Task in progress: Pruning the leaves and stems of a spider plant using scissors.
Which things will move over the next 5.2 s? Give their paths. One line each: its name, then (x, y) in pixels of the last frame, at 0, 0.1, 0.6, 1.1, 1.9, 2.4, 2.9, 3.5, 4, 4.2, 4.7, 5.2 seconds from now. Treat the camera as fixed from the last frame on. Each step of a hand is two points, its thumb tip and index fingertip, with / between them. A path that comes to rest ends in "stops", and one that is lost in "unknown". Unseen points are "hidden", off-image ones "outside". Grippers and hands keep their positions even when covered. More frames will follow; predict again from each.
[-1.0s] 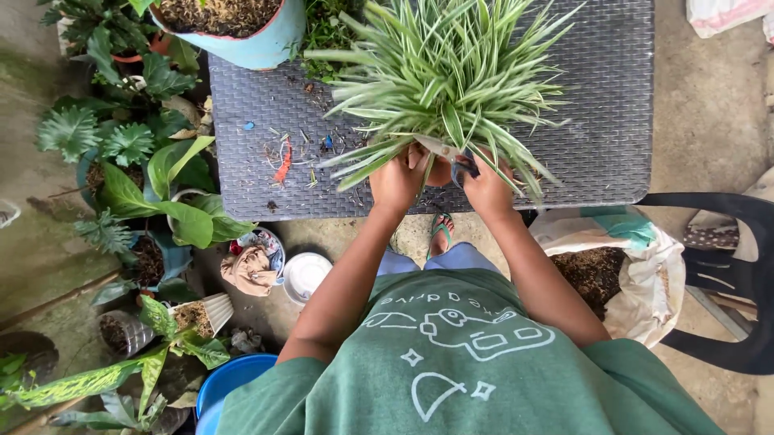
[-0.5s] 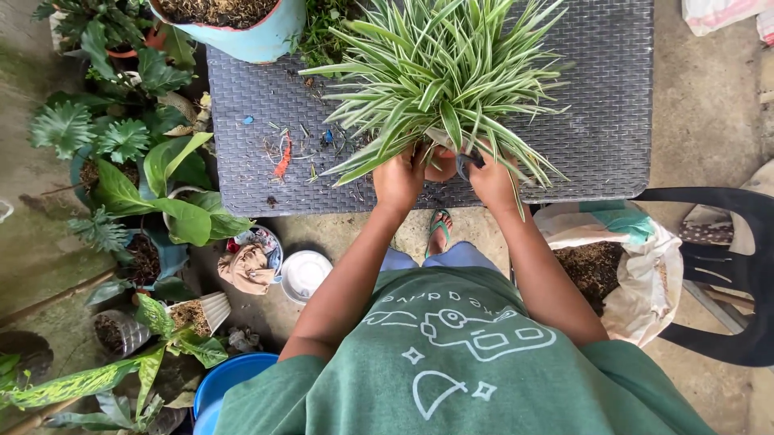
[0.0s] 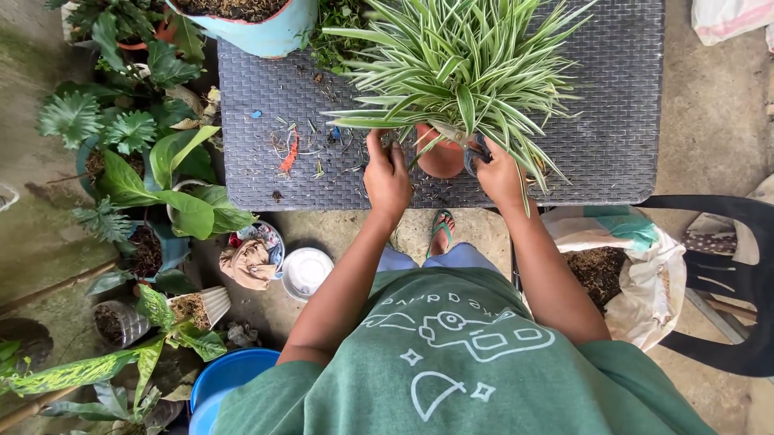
potted spider plant: (460, 73) (460, 73) (460, 73) (460, 73) (438, 118) (406, 114) (393, 114) stops
black-handled scissors: (469, 145) (468, 146) (468, 152) (471, 144) (439, 176) (411, 202) (460, 140) (455, 162) (432, 152) (432, 154) (449, 144) (437, 160)
left hand: (396, 144)/(384, 128) (396, 141)/(388, 124) (438, 141)/(434, 138) (370, 147)/(365, 140) (400, 165)/(401, 148) (397, 167)/(407, 161) (392, 172)/(396, 156) (405, 174)/(411, 148) (410, 170)/(409, 156) (405, 170)/(406, 156) (361, 139)/(357, 141) (273, 141)/(269, 132)
right hand: (472, 156)/(477, 133) (471, 156)/(475, 133) (472, 158)/(472, 142) (471, 157)/(474, 135) (481, 188)/(474, 178) (399, 219)/(398, 199) (441, 159)/(445, 144) (437, 180)/(440, 162) (422, 163)/(438, 145) (422, 168)/(438, 145) (437, 165)/(447, 151) (410, 179)/(417, 166)

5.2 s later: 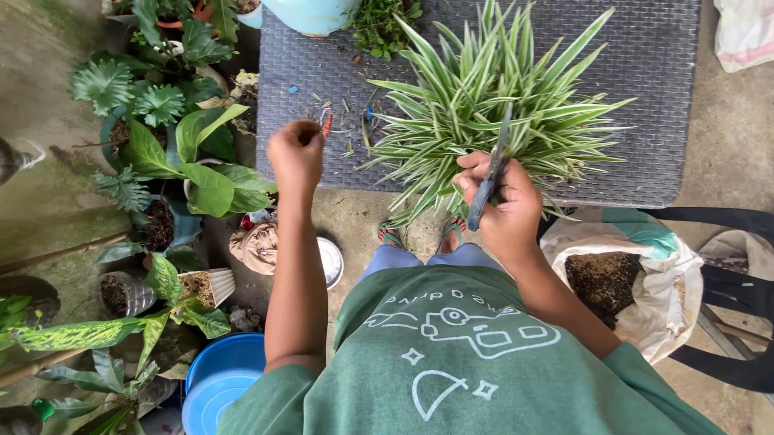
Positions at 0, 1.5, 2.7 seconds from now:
left hand: (321, 134)/(318, 125) (431, 165)/(439, 143) (449, 173)/(447, 157)

